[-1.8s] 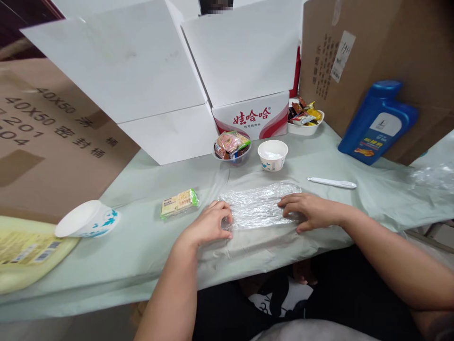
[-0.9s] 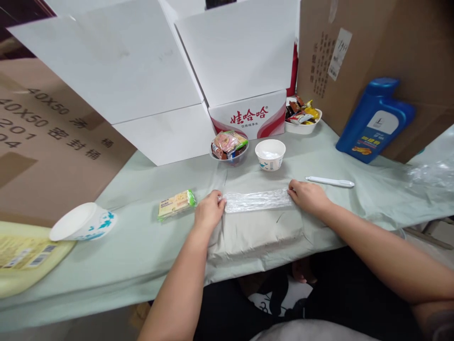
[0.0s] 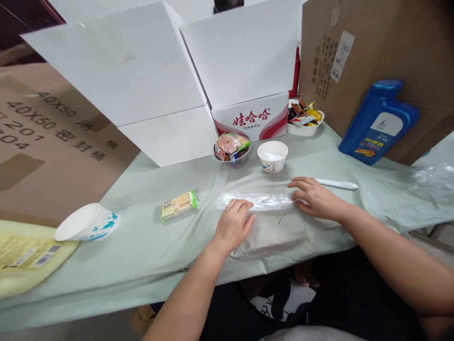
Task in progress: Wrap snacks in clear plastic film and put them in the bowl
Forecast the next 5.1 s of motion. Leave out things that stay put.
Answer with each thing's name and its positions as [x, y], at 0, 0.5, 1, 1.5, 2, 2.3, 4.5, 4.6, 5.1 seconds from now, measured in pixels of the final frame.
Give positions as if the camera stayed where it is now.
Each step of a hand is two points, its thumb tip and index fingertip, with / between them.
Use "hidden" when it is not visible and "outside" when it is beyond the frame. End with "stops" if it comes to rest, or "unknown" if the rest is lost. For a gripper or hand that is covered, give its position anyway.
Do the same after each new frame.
clear plastic film: [257, 202] [257, 215] [260, 215] [262, 216] [261, 214] [268, 216] hidden hidden hidden
clear plastic film wrapper: [179, 205] [179, 205] [179, 205] [179, 205] [179, 205] [179, 205] [179, 205] [175, 206] [226, 201]
green-edged cracker packet: [179, 207] [179, 207] [179, 207] [179, 207] [179, 207] [179, 207] [179, 207] [175, 209] [226, 203]
green-edged cracker packet: [179, 203] [179, 203] [179, 203] [179, 203] [179, 203] [179, 203] [179, 203] [175, 204] [226, 199]
white utility knife: [334, 184] [334, 184] [334, 184] [334, 184] [334, 184] [334, 184] hidden hidden [316, 182]
left hand: [254, 214]/[256, 206] [271, 236]/[275, 235] [250, 217]/[246, 220] [259, 222]/[262, 214] [258, 220]/[261, 208] [258, 225]/[269, 225] [218, 201]/[218, 195] [201, 197]/[194, 189] [222, 204]/[219, 200]
right hand: [298, 203]/[294, 204] [303, 249]/[266, 215] [274, 222]/[263, 202] [271, 220]/[264, 207] [272, 228]/[268, 229] [271, 226]/[269, 227] [261, 152]/[267, 156] [266, 151]/[270, 154] [324, 183]/[316, 182]

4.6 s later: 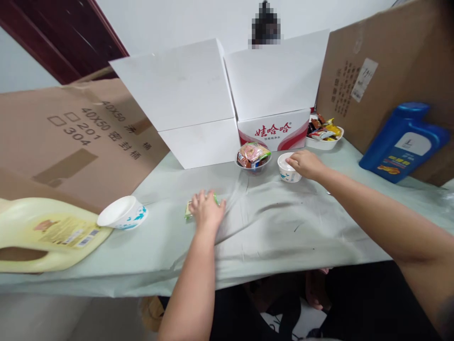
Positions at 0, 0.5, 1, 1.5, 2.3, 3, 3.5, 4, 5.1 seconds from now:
clear plastic film wrapper: [199, 206] [245, 205] [262, 213] [285, 220] [282, 221] [282, 212] [286, 219] [278, 218] [275, 215]
green-edged cracker packet: [199, 208] [245, 207] [263, 215] [285, 222] [282, 225] [284, 212] [286, 218] [280, 216] [259, 145]
green-edged cracker packet: [199, 204] [245, 204] [263, 210] [285, 217] [282, 219] [284, 205] [284, 207] [278, 207] [258, 141]
white utility knife: hidden [335, 195] [309, 213] [319, 207] [333, 198] stops
left hand: [224, 199]/[217, 191] [243, 208]/[239, 203] [261, 216]/[260, 205] [276, 223]/[277, 213] [270, 213]/[267, 211] [276, 233]/[280, 229] [266, 226]/[270, 214] [274, 246]/[274, 205] [276, 264]/[275, 223]
right hand: [287, 161]/[290, 164] [344, 197]/[336, 195] [315, 214]/[305, 211] [309, 203]/[295, 197] [298, 222]/[292, 213] [313, 222]/[302, 224] [306, 213]/[303, 201] [290, 220]/[281, 203] [264, 150]/[262, 146]

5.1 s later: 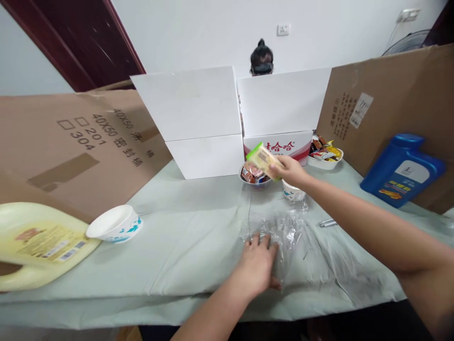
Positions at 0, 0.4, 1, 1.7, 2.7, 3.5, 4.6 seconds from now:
clear plastic film wrapper: [278, 235] [281, 234] [279, 234] [278, 244] [291, 252] [279, 250] [288, 243]
green-edged cracker packet: [265, 162] [251, 168] [251, 171] [264, 173] stops
green-edged cracker packet: [264, 158] [252, 165] [252, 168] [273, 170] stops
left hand: [281, 292]/[278, 243] [285, 292]/[277, 244] [282, 293]/[277, 245] [257, 233]/[255, 226] [266, 247]/[258, 243] [245, 235]/[245, 229] [287, 265]/[290, 243]
right hand: [270, 167]/[267, 162] [254, 162]/[260, 160] [251, 180]/[249, 172] [319, 261]/[318, 264] [318, 235]/[319, 234] [309, 232]/[307, 233] [319, 221]/[316, 220]

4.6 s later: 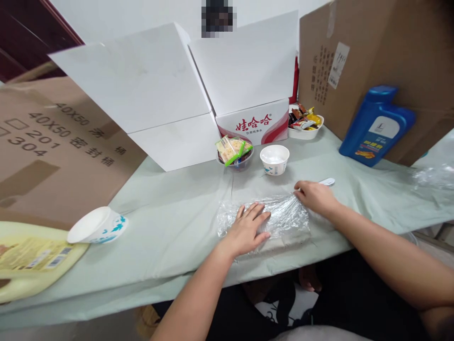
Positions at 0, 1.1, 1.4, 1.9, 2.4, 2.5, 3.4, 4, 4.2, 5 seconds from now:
clear plastic film wrapper: [270, 216] [266, 205] [266, 205] [262, 208] [262, 205] [262, 203] [278, 211] [280, 216] [279, 214] [274, 211]
left hand: [268, 234]/[271, 215] [246, 231]/[248, 221] [233, 225]/[235, 226] [230, 211]/[229, 206] [240, 215]/[238, 208] [239, 214]/[236, 205] [280, 245]/[283, 224] [279, 236]/[277, 214] [280, 240]/[283, 229] [263, 225]/[273, 215]
right hand: [297, 191]/[296, 191] [292, 208]/[294, 215] [298, 213]/[296, 218] [293, 196]/[292, 193] [289, 214]/[282, 204] [296, 206]/[289, 205] [276, 197]/[276, 197] [275, 199]/[275, 197] [281, 192]/[281, 188] [283, 210]/[278, 212]

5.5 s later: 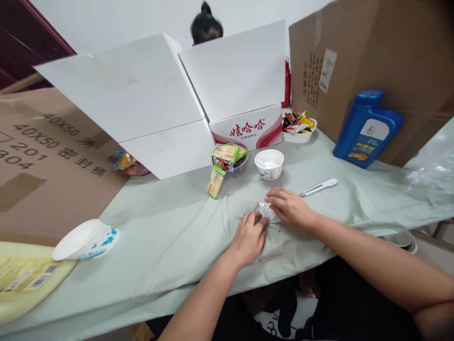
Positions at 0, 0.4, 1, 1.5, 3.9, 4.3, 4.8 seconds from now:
clear plastic film wrapper: [267, 210] [263, 219] hidden hidden hidden hidden hidden
green-edged cracker packet: [216, 182] [216, 182] [216, 182] [201, 181] [316, 130] [324, 127] [314, 129]
green-edged cracker packet: [226, 152] [226, 152] [226, 152] [226, 152] [305, 135] [304, 127] [302, 119]
metal bowl of snacks: [231, 161] [231, 161] [231, 161] [231, 161] [302, 143] [300, 135] [298, 127]
left hand: [262, 231]/[269, 220] [255, 225]/[261, 226] stops
right hand: [270, 210]/[264, 204] [270, 221]/[260, 218] [238, 166]/[234, 163] [212, 173]/[213, 172] [312, 138]/[311, 141] unknown

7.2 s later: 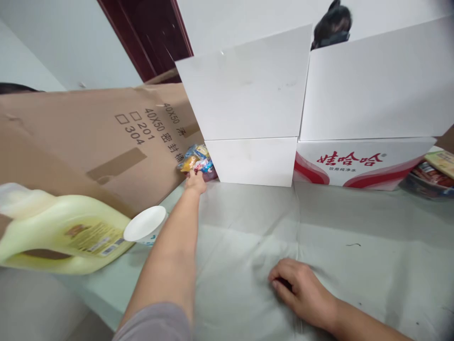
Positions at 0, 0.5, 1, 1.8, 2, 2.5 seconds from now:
pink bowl: [204, 172] [198, 194] [254, 246] [242, 264] [230, 257] [240, 213]
film-wrapped bundle of colorful snacks: [197, 160] [189, 180] [251, 225] [232, 240] [207, 243] [224, 254]
left hand: [206, 184]/[203, 173] [197, 203]/[194, 199] [235, 259]/[235, 255] [226, 251]/[213, 213] [206, 250]/[191, 218] [216, 256]/[209, 227]
right hand: [277, 283]/[270, 286] [277, 278]/[270, 282] [284, 235]/[278, 233] [262, 243]/[269, 223] [236, 237]/[255, 205] [252, 231]/[246, 189]

